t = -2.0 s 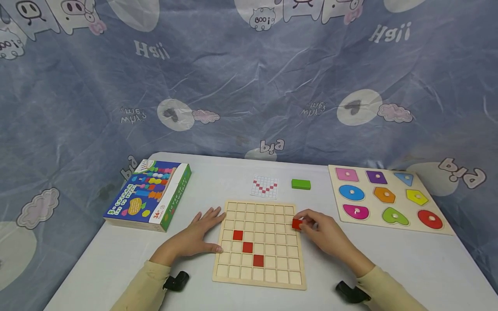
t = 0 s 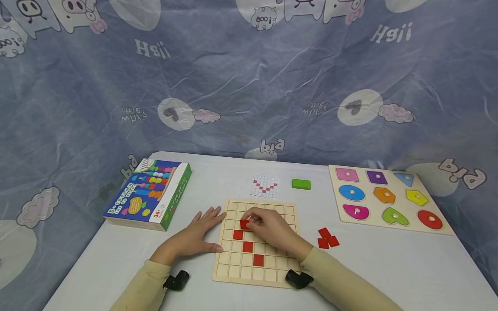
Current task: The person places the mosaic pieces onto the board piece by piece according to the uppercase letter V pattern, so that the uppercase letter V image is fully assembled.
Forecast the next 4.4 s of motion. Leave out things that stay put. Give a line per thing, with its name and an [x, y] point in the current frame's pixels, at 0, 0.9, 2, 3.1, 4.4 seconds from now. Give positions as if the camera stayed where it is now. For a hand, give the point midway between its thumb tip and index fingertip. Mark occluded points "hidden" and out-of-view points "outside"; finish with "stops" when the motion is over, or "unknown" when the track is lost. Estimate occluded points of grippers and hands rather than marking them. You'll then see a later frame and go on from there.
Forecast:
red square mosaic tile: [244, 225] [232, 223] stops
right hand: [250, 222] [238, 220] [235, 224] [237, 222] [263, 229]

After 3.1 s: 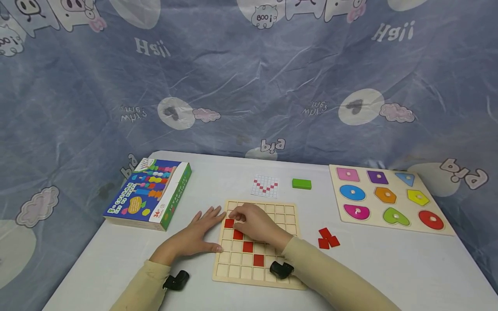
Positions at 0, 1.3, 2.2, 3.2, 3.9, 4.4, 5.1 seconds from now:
right hand: [237, 222] [263, 229] [292, 235] [325, 241] [320, 244] stops

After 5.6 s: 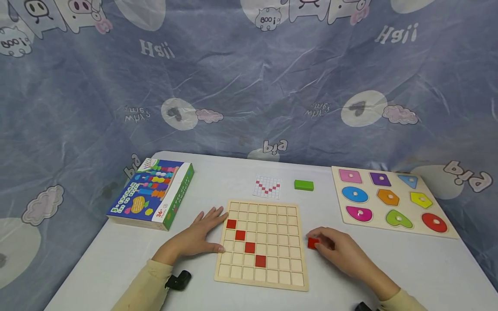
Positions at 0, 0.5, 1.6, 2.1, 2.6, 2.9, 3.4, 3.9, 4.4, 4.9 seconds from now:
red square mosaic tile: [313, 244] [302, 243] [277, 250] [272, 250] stops
right hand: [317, 243] [307, 243] [284, 250] [279, 250] [279, 252] [278, 252] [278, 252] [280, 251] [293, 246] [315, 238]

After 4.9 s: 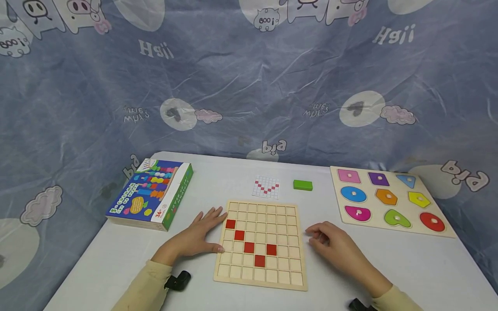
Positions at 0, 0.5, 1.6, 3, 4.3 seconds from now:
red square mosaic tile: [326, 234] [326, 234] [312, 238] [298, 239] [283, 239]
right hand: [314, 237] [328, 235] [316, 240] [304, 239] [290, 240]

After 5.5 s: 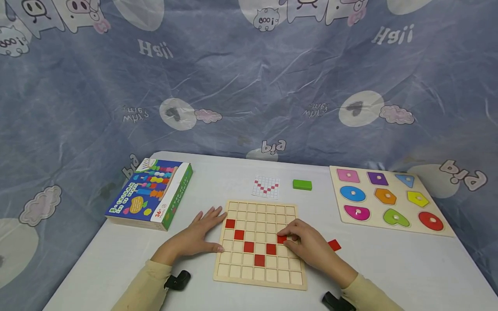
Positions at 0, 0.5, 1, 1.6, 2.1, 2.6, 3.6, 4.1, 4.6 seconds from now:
red square mosaic tile: [335, 245] [335, 245] [335, 245] [335, 245] [335, 245] [334, 244] [314, 240] stops
right hand: [287, 240] [286, 239] [291, 238] [313, 237] [328, 241] [335, 243] [317, 241] stops

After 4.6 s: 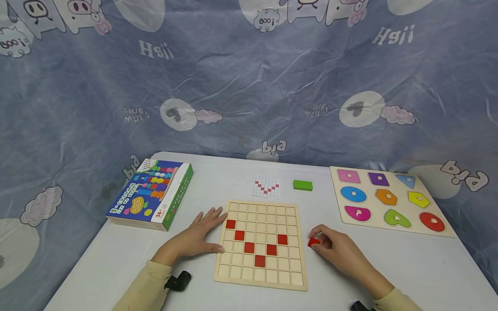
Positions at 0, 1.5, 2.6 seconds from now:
red square mosaic tile: [314, 242] [295, 230] [293, 230]
right hand: [317, 243] [302, 229] [298, 230]

